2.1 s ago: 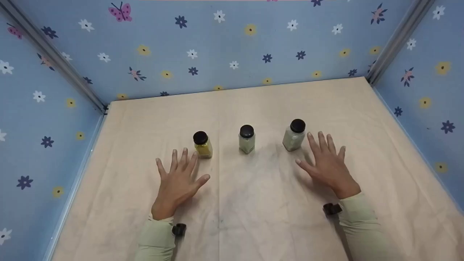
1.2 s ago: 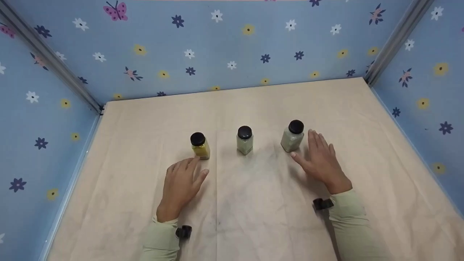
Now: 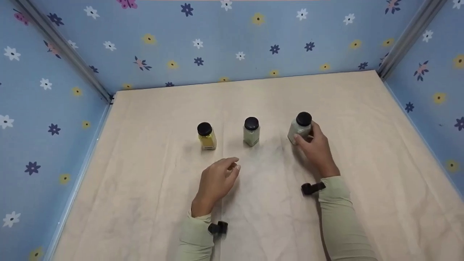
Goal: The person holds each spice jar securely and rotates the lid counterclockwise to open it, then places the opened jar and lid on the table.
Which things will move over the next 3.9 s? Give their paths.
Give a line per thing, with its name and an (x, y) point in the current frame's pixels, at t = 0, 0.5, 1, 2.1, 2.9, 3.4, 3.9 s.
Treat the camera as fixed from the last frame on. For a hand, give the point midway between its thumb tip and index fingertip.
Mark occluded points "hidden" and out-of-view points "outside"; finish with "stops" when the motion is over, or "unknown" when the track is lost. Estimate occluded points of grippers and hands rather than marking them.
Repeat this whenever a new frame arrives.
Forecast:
left hand: (234, 161) (256, 156) (271, 146) (285, 135) (287, 120) (295, 113) (297, 112)

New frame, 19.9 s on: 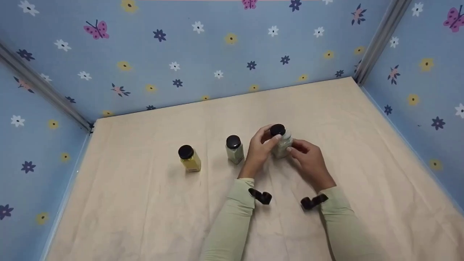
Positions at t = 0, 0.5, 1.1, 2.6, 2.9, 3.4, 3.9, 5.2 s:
black jar lid with white liner: (278, 130) (266, 139) (265, 151) (287, 171) (291, 172) stops
left hand: (273, 127) (261, 136) (261, 150) (285, 166) (286, 169) (286, 168) (270, 164) (230, 158)
right hand: (283, 141) (282, 142) (283, 142) (283, 141) (283, 142) (283, 142) (287, 143) (251, 150)

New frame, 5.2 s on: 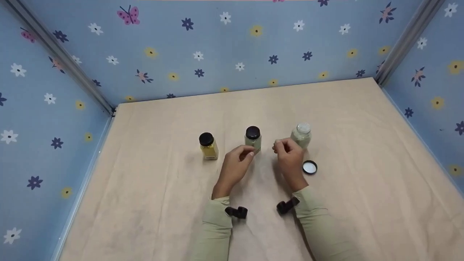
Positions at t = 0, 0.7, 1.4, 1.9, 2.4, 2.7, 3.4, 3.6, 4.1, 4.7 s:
left hand: (249, 148) (239, 144) (236, 143) (234, 138) (238, 133) (241, 131) (246, 128) (246, 126) (246, 127) (244, 129)
right hand: (271, 141) (260, 135) (253, 136) stops

